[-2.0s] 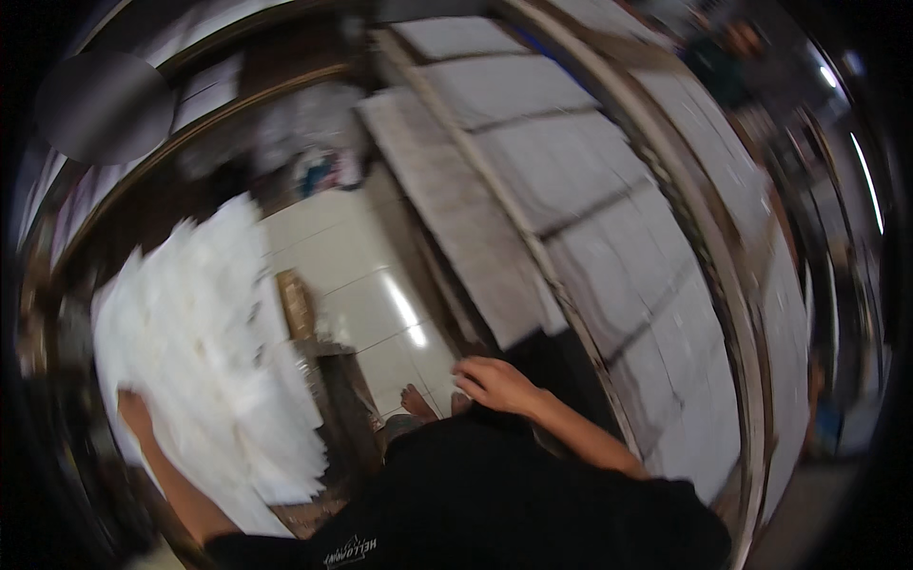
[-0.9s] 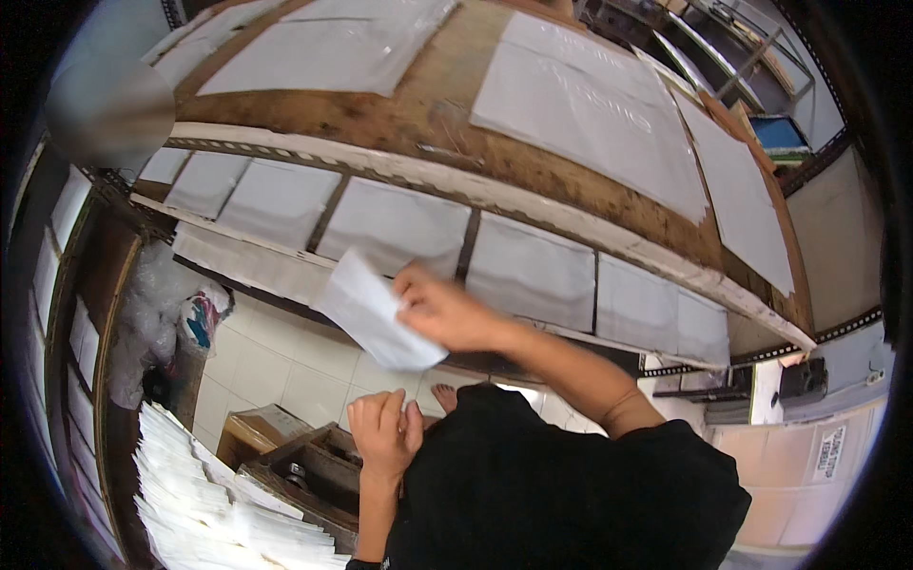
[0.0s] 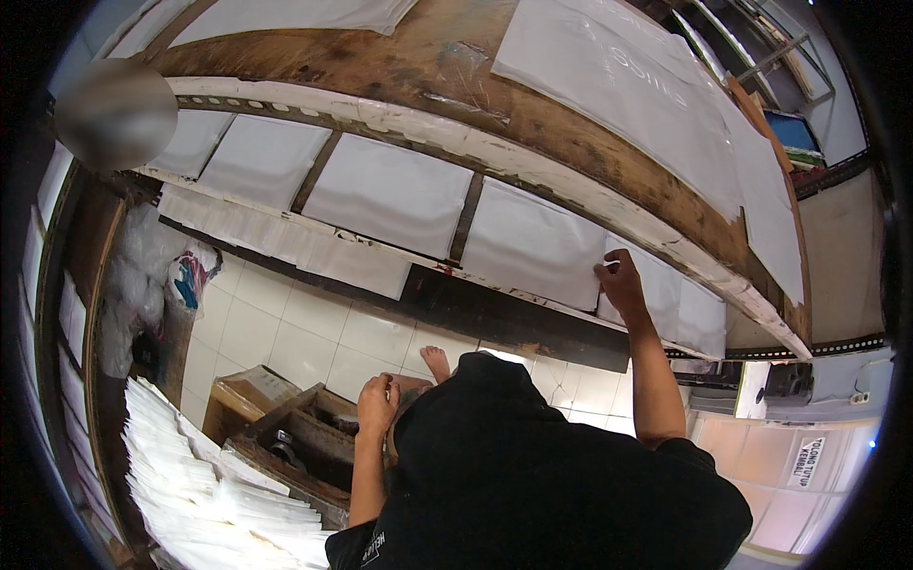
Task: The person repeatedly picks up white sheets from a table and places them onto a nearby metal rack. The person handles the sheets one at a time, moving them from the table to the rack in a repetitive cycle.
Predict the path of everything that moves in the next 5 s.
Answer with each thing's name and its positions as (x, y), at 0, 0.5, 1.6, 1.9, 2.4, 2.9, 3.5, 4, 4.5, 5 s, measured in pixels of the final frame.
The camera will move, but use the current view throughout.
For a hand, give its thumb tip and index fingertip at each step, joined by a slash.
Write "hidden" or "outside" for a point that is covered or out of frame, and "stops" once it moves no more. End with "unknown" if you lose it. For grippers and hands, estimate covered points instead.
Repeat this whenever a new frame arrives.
white printed sheet: hidden hidden hidden hidden outside outside (171, 508) (142, 429) (184, 381) (235, 359)
left hand: (394, 386)/(390, 381) (379, 385)/(374, 383) (250, 460)/(243, 458) (240, 518)/(237, 519) (237, 569)/outside (237, 552)/(242, 559) (194, 522)/(189, 522) (186, 440)/(174, 428) (217, 355)/(219, 328) (233, 369)/(233, 340)
right hand: (596, 266)/(606, 260) (596, 270)/(609, 263) (299, 370)/(298, 363) (235, 352)/(234, 346) (247, 363)/(246, 358) (238, 362)/(236, 355) (177, 461)/(167, 450) (159, 415)/(155, 416) (219, 319)/(205, 311) (306, 265)/(291, 258)

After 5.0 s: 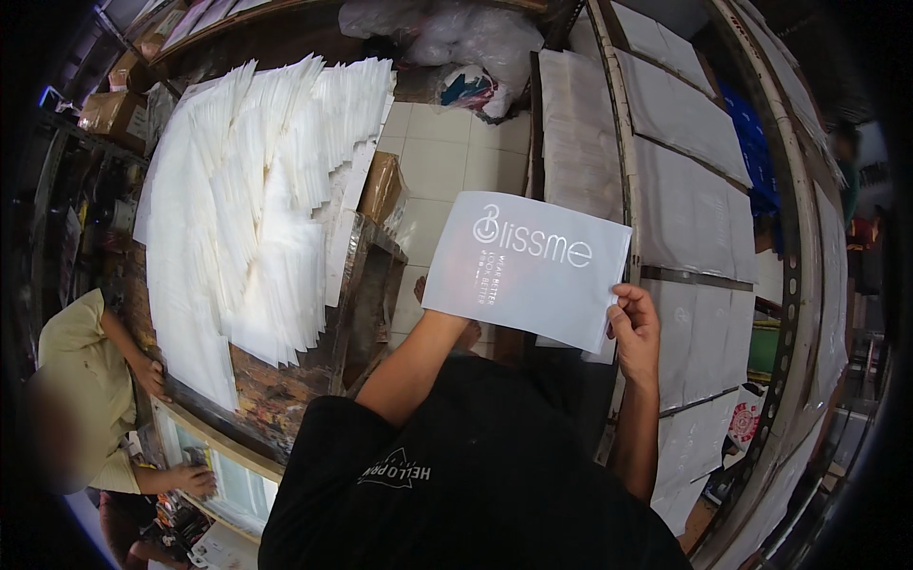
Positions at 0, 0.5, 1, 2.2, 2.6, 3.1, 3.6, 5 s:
white printed sheet: (528, 268) (560, 260) (744, 334) hidden hidden hidden hidden (706, 311)
white printed sheet: hidden hidden hidden hidden (160, 252) (178, 179) (215, 151) (707, 360)
left hand: (478, 231)/(511, 227) (459, 240)/(490, 237) (399, 324)/(410, 329) (440, 293)/(440, 287) (232, 241)/(225, 234) (201, 192)/(192, 181) (199, 176)/(197, 165) (466, 346)/(468, 335)
right hand: (611, 308)/(613, 290) (638, 298)/(646, 276) (749, 371)/(750, 370) (743, 295)/(740, 289) (602, 174)/(598, 165) (563, 203)/(561, 199) (478, 196)/(474, 187) (702, 394)/(707, 392)

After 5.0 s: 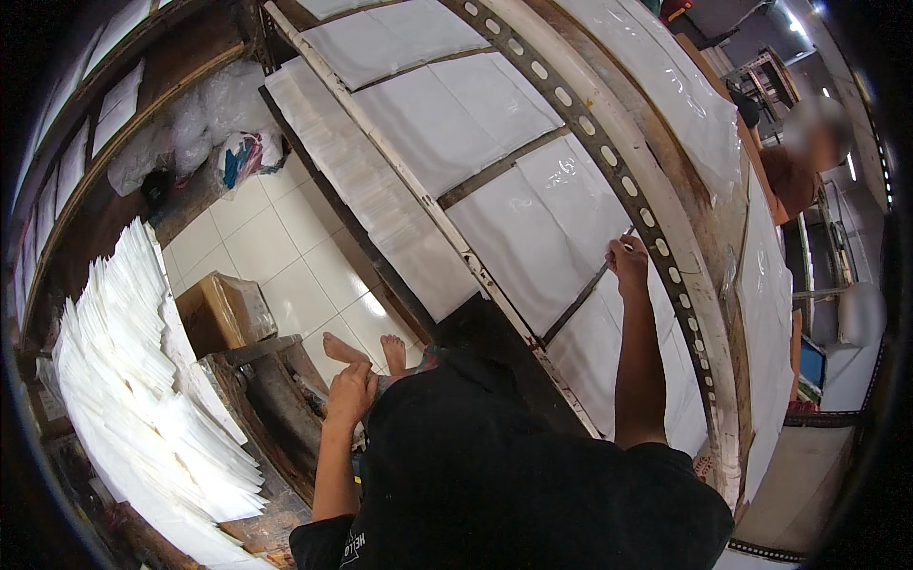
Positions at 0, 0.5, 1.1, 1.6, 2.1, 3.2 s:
left hand: (375, 379)/(369, 368) (371, 383)/(365, 371) (364, 370)/(358, 361) (271, 434)/(264, 426) (194, 444)/(192, 437) (163, 490)/(159, 489)
right hand: (615, 243)/(619, 237) (613, 250)/(622, 244) (488, 215)/(483, 202) (313, 339)/(306, 332) (286, 314)/(282, 308) (245, 315)/(246, 310)

